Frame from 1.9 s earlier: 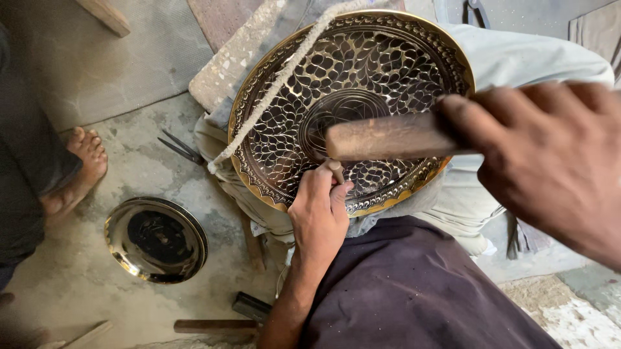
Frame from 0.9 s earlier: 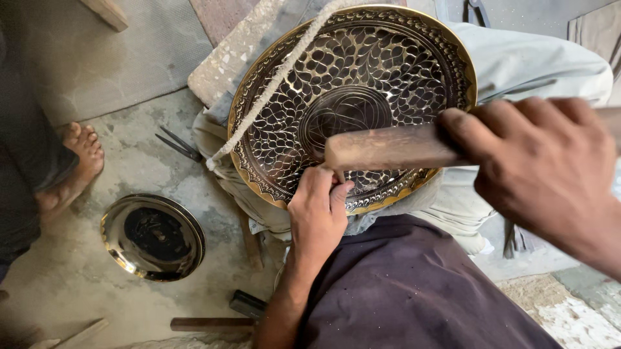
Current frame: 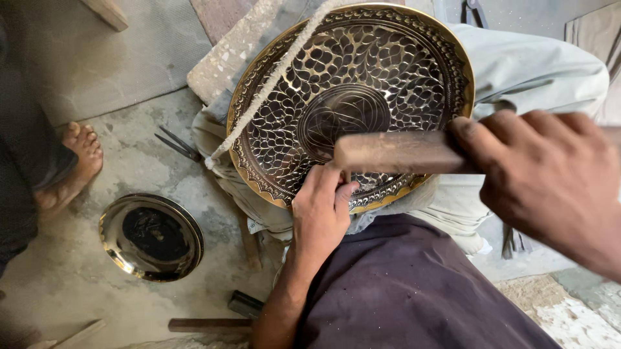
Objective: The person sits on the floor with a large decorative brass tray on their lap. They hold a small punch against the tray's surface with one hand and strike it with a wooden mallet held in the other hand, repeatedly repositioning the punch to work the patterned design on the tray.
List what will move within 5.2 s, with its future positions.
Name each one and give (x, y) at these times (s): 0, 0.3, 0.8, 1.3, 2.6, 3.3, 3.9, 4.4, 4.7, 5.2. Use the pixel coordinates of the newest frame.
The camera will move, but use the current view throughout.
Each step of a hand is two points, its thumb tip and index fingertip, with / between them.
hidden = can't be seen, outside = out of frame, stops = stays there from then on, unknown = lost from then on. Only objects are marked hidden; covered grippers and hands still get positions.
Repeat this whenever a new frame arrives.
wooden mallet stick: (471, 152) (482, 121) (484, 106) (469, 120) (479, 137) (496, 130) (598, 188) (545, 187) (482, 190) (538, 155)
small engraving punch: (346, 175) (349, 169) (350, 166) (352, 167) (355, 170) (342, 172) (217, 216) (192, 247) (208, 241) (237, 201)
left hand: (353, 180)/(343, 163) (362, 175)/(350, 166) (363, 178)/(350, 160) (364, 178)/(350, 163) (370, 178)/(357, 167) (361, 176)/(346, 171) (252, 208)/(218, 208) (225, 232)/(192, 238) (240, 231)/(206, 232) (269, 200)/(240, 188)
right hand: (495, 159)/(474, 121) (504, 135)/(492, 88) (481, 139)/(476, 77) (486, 144)/(472, 97) (502, 146)/(481, 97) (530, 144)/(512, 96) (604, 177)/outside (571, 181)/(599, 167) (425, 213)/(441, 188) (506, 159)/(514, 159)

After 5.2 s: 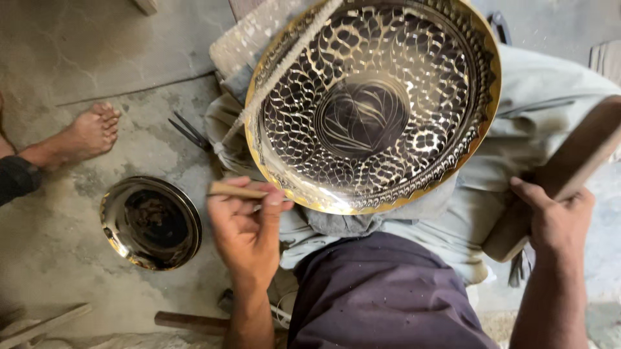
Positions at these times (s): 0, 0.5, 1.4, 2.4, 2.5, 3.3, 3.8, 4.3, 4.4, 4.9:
wooden mallet stick: (553, 182) (545, 175) (561, 107) (518, 108) (481, 128) (480, 144) (526, 100) (488, 139) (501, 127) (499, 130)
small engraving punch: (243, 192) (328, 145) (359, 135) (359, 140) (357, 145) (358, 143) (364, 133) (354, 143) stops
left hand: (274, 195)/(247, 180) (345, 157)/(334, 140) (365, 147)/(362, 117) (364, 152)/(362, 128) (364, 152)/(359, 131) (364, 152)/(362, 124) (365, 149)/(366, 122) (354, 150)/(361, 129) (353, 151)/(359, 129) (349, 150)/(358, 129)
right hand: (519, 183)/(527, 183) (510, 179)/(514, 176) (542, 140)/(584, 86) (523, 141)/(490, 90) (524, 142)/(493, 91) (527, 165)/(497, 98) (505, 139)/(539, 92) (478, 157)/(485, 114) (473, 158)/(485, 116) (470, 159)/(482, 112)

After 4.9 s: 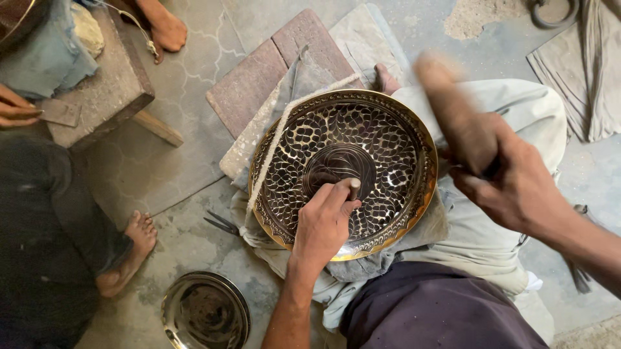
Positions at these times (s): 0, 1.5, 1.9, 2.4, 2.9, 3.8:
wooden mallet stick: (475, 143) (485, 176) (484, 176) (487, 181) (510, 156) (502, 179)
small engraving punch: (353, 191) (361, 197) (365, 196) (362, 199) (370, 196) (373, 198)
left hand: (354, 199)/(355, 179) (354, 206)/(362, 185) (353, 207)/(363, 186) (356, 207)/(365, 185) (352, 207)/(367, 184) (347, 210)/(370, 188)
right hand: (464, 175)/(453, 134) (484, 186)/(475, 147) (493, 195)/(478, 149) (485, 195)/(482, 150) (474, 200)/(475, 152) (486, 215)/(486, 171)

